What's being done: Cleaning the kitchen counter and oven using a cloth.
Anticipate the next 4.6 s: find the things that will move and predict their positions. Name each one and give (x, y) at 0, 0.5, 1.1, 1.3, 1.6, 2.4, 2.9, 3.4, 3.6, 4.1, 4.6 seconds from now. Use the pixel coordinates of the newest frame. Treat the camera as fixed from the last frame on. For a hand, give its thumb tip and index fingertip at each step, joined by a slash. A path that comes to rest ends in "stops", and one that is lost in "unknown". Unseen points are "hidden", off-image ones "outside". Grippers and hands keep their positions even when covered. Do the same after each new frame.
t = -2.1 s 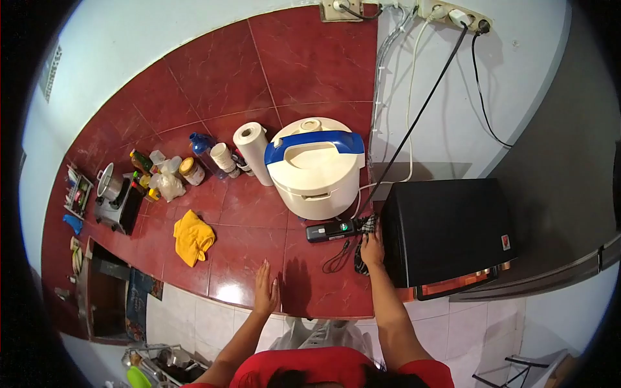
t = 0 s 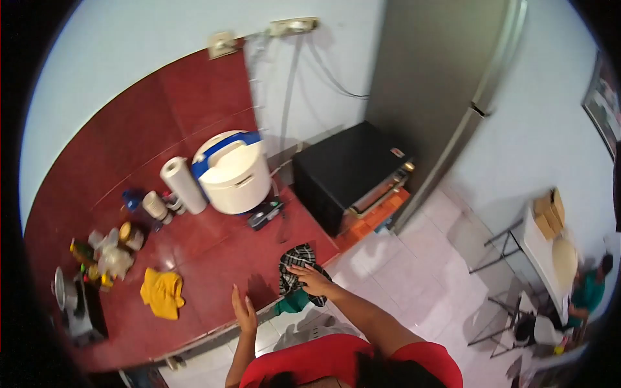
black and white plaid cloth: (299, 270) (349, 298) (257, 282) (246, 282) (269, 268) (286, 259) (289, 258) (246, 300) (225, 310) (231, 268) (205, 234)
left hand: (247, 296)/(236, 284) (280, 271)/(279, 255) (219, 292)/(214, 278) (213, 293)/(207, 280) (226, 289)/(220, 275) (327, 296)/(330, 278) (265, 318)/(258, 306) (223, 350)/(220, 342) (208, 352)/(205, 345) (185, 327)/(176, 321) (178, 292)/(160, 283)
right hand: (305, 286)/(304, 285) (353, 295)/(356, 286) (249, 304)/(254, 297) (241, 308)/(244, 301) (262, 292)/(265, 285) (285, 278)/(286, 272) (290, 276)/(289, 268) (253, 309)/(249, 306) (228, 303)/(221, 296) (223, 285)/(227, 260) (196, 244)/(201, 226)

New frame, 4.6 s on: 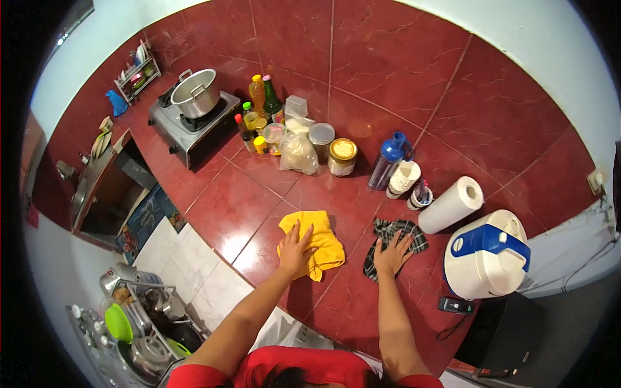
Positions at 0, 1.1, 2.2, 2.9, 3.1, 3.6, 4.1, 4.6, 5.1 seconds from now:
black and white plaid cloth: (396, 243) (321, 206) (353, 244) (304, 239) (307, 240) (245, 198) (239, 159) (253, 200) (246, 227)
yellow cloth: (312, 243) (187, 289) (181, 301) (161, 266) (155, 257) (164, 216) (176, 195) (180, 188) (179, 188)
left hand: (314, 251)/(308, 226) (185, 298)/(168, 286) (181, 308)/(162, 296) (162, 272)/(148, 259) (156, 261)/(144, 250) (164, 223)/(157, 209) (176, 205)/(173, 189) (181, 197)/(184, 180) (185, 193)/(190, 175)
right hand: (379, 239)/(400, 231) (308, 208)/(325, 196) (339, 240)/(359, 231) (286, 242)/(304, 228) (294, 240)/(313, 228) (237, 205)/(249, 189) (231, 164)/(238, 148) (246, 206)/(258, 192) (236, 226)/(252, 223)

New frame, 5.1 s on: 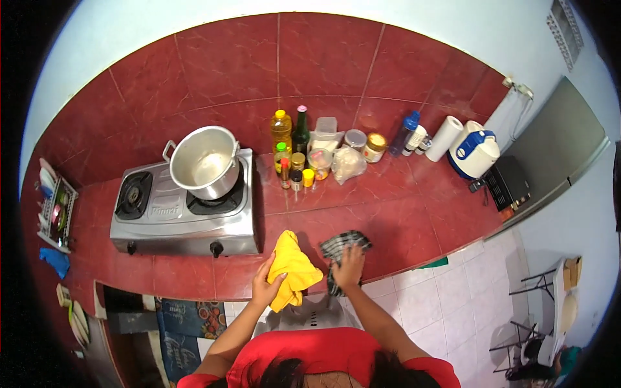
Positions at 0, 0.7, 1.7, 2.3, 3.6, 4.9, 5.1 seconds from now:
black and white plaid cloth: (344, 252) (394, 244) (431, 219) (461, 214) (485, 212) (487, 217) (486, 217)
yellow cloth: (292, 270) (352, 248) (402, 225) (400, 224) stops
left hand: (283, 274)/(274, 254) (339, 250)/(333, 229) (400, 238)/(396, 215) (395, 237)/(393, 213) (448, 227)/(446, 213) stops
right hand: (333, 261)/(347, 244) (386, 252)/(397, 237) (424, 223)/(436, 214) (459, 219)/(467, 212) (482, 214)/(488, 208) (486, 217)/(492, 212) (486, 217)/(493, 213)

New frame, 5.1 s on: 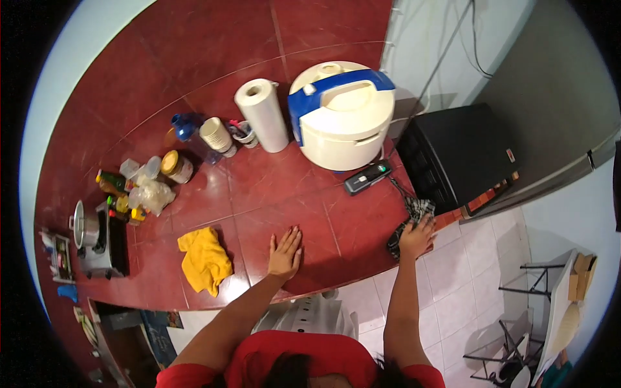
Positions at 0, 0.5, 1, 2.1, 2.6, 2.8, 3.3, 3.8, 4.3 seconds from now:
black and white plaid cloth: (412, 221) (346, 269) (229, 312) (146, 333) (123, 325) (113, 318) (78, 274) hidden hidden
left hand: (299, 250)/(300, 233) (280, 264)/(277, 246) (187, 322)/(182, 312) (139, 350)/(141, 347) (110, 335)/(112, 333) (101, 326)/(103, 324) (70, 279)/(67, 277) (122, 269)/(119, 259) (206, 274)/(208, 258)
right hand: (411, 223)/(428, 214) (345, 266)/(364, 253) (244, 313)/(233, 296) (141, 320)/(145, 322) (120, 305)/(124, 309) (108, 299)/(111, 302) (86, 288)/(87, 287) (153, 303)/(154, 295) (223, 349)/(223, 339)

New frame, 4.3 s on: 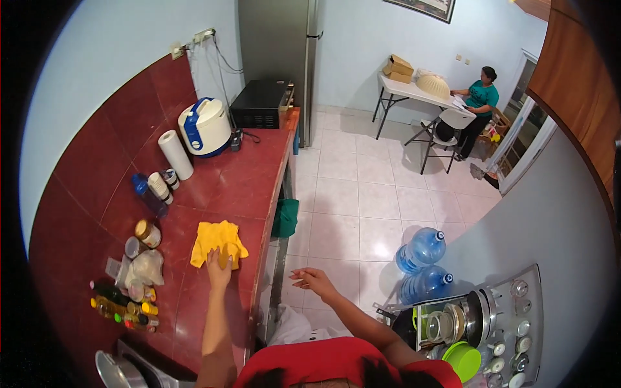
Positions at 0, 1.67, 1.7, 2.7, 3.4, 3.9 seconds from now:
yellow cloth: (219, 242) (291, 202) (295, 202) (298, 204) (251, 220) (225, 215)
left hand: (230, 258)/(219, 247) (278, 204)/(273, 193) (282, 204)/(278, 193) (279, 216)/(273, 213) (237, 229)/(233, 223) (216, 227)/(200, 216)
right hand: (301, 272)/(292, 271) (304, 222)/(299, 225) (306, 221)/(301, 224) (302, 196)/(291, 195) (270, 193)/(262, 197) (259, 197)/(250, 199)

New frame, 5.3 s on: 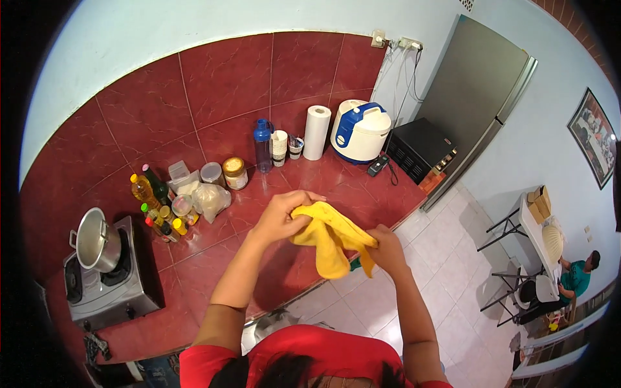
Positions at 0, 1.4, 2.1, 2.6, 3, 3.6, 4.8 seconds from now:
yellow cloth: (332, 237) (326, 237) (404, 197) (359, 226) (376, 214) (339, 243) (302, 273)
left hand: (310, 217)/(311, 208) (292, 228)/(292, 222) (314, 226)/(313, 213) (313, 223)/(313, 211) (313, 220)/(314, 210) (302, 217)/(304, 209) (303, 293)/(301, 261)
right hand: (367, 245)/(365, 232) (308, 244)/(310, 228) (402, 197)/(406, 190) (353, 232)/(360, 219) (371, 218)/(376, 206) (326, 247)/(335, 232) (354, 297)/(357, 288)

